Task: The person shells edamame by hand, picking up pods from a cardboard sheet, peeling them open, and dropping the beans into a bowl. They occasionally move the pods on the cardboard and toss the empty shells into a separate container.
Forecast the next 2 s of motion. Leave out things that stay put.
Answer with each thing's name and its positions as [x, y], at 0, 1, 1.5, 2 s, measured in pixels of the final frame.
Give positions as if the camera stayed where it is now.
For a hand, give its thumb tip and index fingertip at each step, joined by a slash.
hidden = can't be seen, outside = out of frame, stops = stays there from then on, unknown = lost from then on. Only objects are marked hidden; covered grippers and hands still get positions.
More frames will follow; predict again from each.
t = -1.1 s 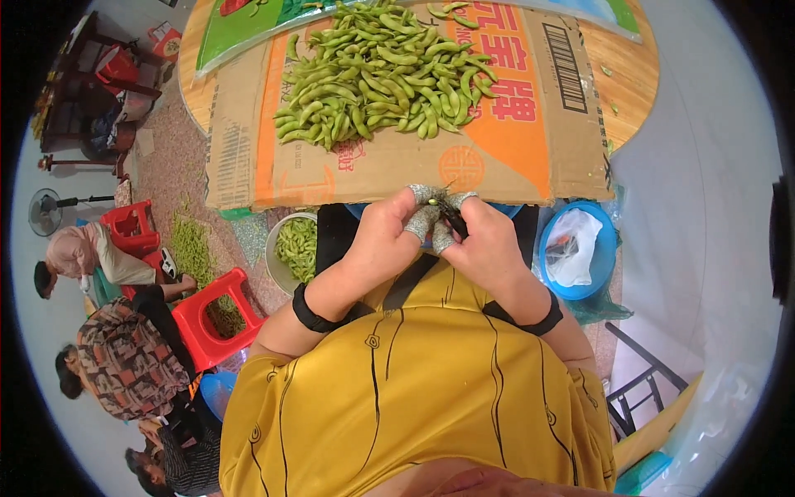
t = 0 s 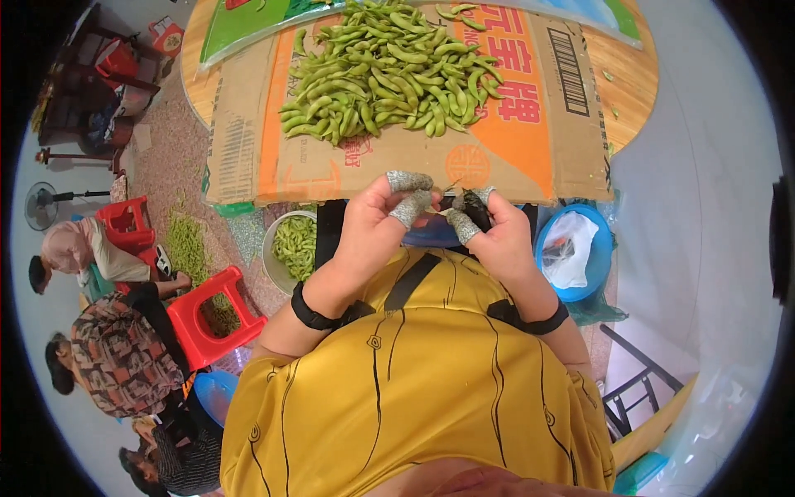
small black cutting tool: [473, 209] [450, 211] [456, 233] [452, 237]
green edamame pod: [430, 209] [296, 226] hidden hidden
left hand: [418, 203]/[426, 182] [297, 245]/[298, 225] [402, 97]/[396, 83] [401, 107]/[389, 97]
right hand: [453, 218]/[457, 203] [465, 223]/[466, 211] [464, 245]/[461, 222] [452, 247]/[459, 232]

